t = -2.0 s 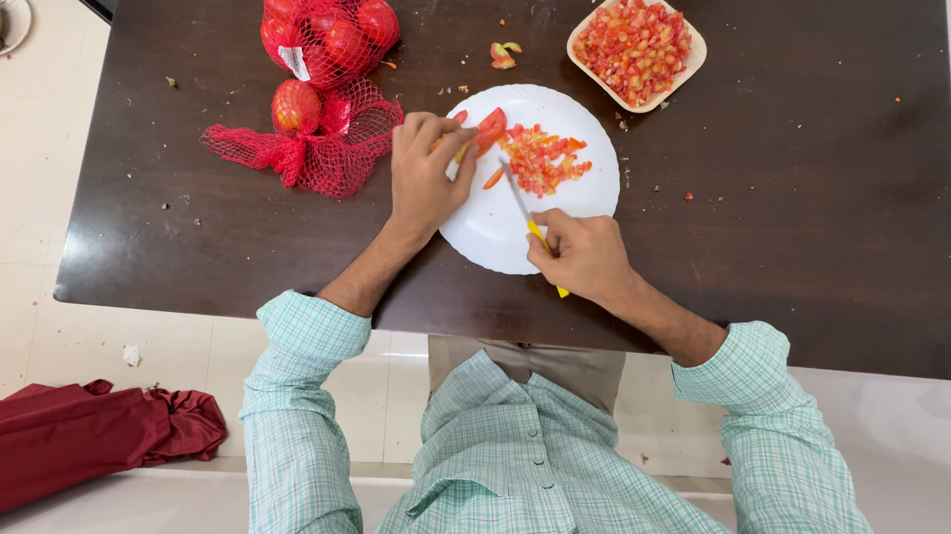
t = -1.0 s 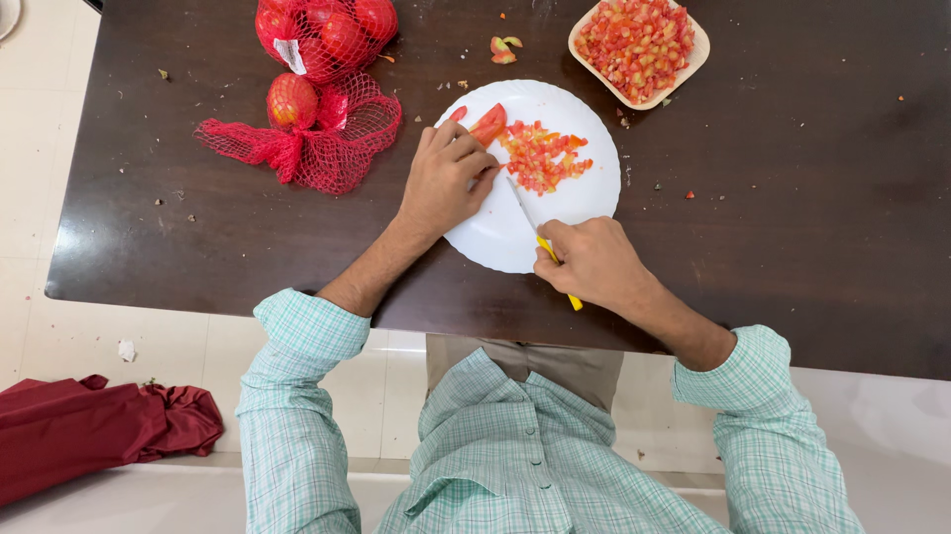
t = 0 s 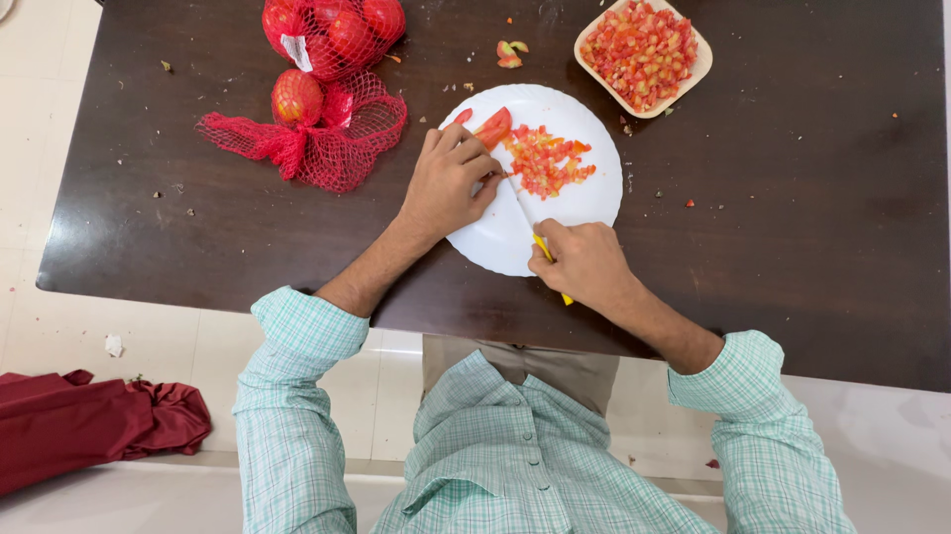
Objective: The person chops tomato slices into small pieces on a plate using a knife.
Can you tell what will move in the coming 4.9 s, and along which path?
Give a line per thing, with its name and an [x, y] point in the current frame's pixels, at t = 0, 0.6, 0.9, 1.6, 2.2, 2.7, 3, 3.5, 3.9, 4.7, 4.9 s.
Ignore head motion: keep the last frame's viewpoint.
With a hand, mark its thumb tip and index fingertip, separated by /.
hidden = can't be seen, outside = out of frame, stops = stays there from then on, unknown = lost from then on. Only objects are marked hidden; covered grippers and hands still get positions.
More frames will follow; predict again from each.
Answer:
right hand: [534, 250]/[543, 238] [540, 249]/[548, 238] [538, 244]/[545, 231] [534, 243]/[540, 227] [535, 242]/[545, 229] [537, 238]/[548, 228] [535, 241]/[543, 227] [534, 240]/[536, 210] [532, 241]/[530, 209] [531, 255]/[526, 224] [534, 245]/[533, 212]

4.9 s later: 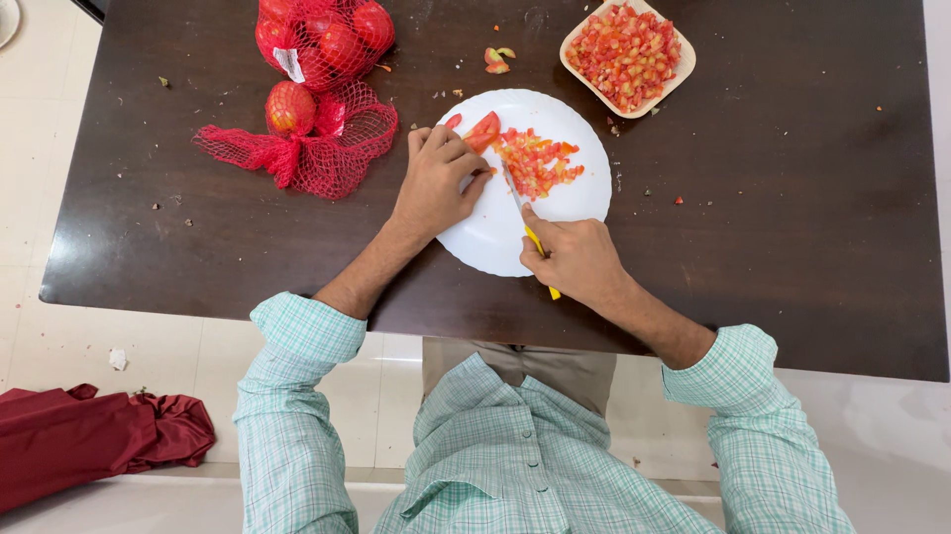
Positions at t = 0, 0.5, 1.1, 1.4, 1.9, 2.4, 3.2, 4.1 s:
yellow-handled knife: [528, 228] [520, 225] [531, 211] [523, 206] [512, 217] [520, 230] [513, 241] [512, 232]
right hand: [526, 242]/[524, 209] [519, 240]/[515, 209] [527, 232]/[532, 198] [526, 242]/[525, 195] [519, 253]/[514, 214] [525, 255]/[522, 220] [518, 266]/[517, 235] [517, 262]/[517, 231]

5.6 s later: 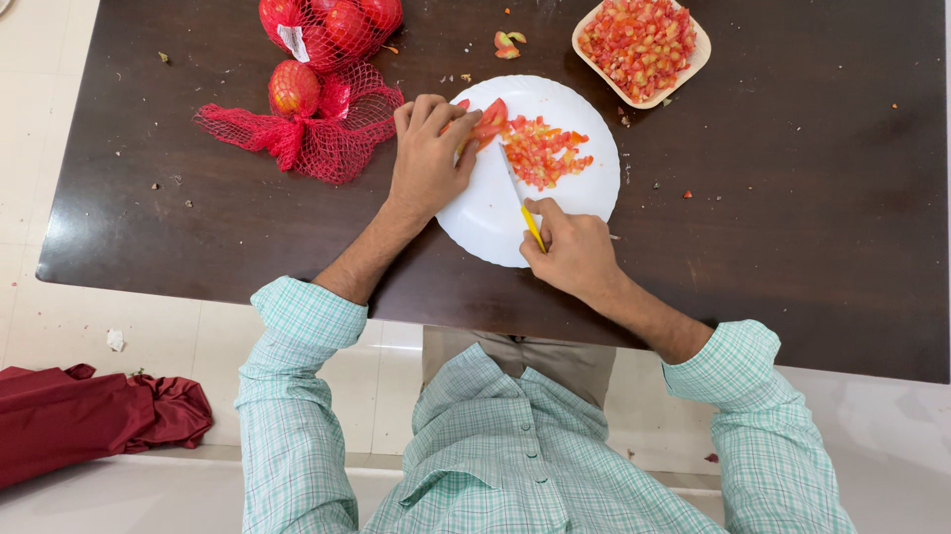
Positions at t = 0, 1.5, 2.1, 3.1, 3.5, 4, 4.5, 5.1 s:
tomato slice: [467, 144] [495, 165] stops
left hand: [472, 144]/[478, 115] [483, 174]/[485, 164] [490, 170]/[490, 162] [494, 166]/[489, 161] [490, 168]/[483, 168] [489, 171]/[483, 167] [491, 177]/[491, 167] [490, 176]/[492, 167]

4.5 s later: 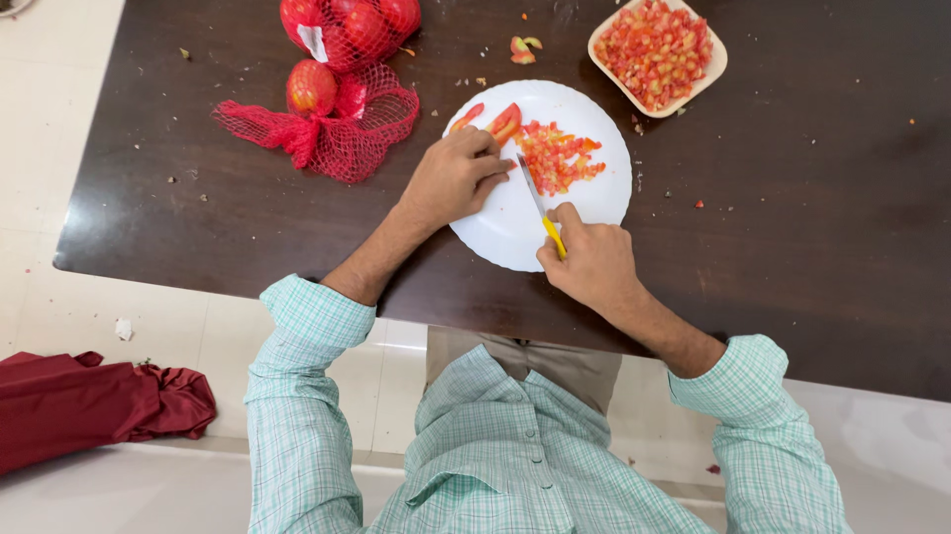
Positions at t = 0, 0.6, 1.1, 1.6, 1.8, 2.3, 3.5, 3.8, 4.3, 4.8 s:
right hand: [551, 240]/[553, 216] [545, 245]/[548, 221] [550, 255]/[555, 231] [548, 242]/[551, 219] [552, 239]/[555, 214] [542, 239]/[543, 213] [537, 247]/[539, 221] [537, 256]/[541, 232] [544, 245]/[548, 222] [538, 243]/[540, 218]

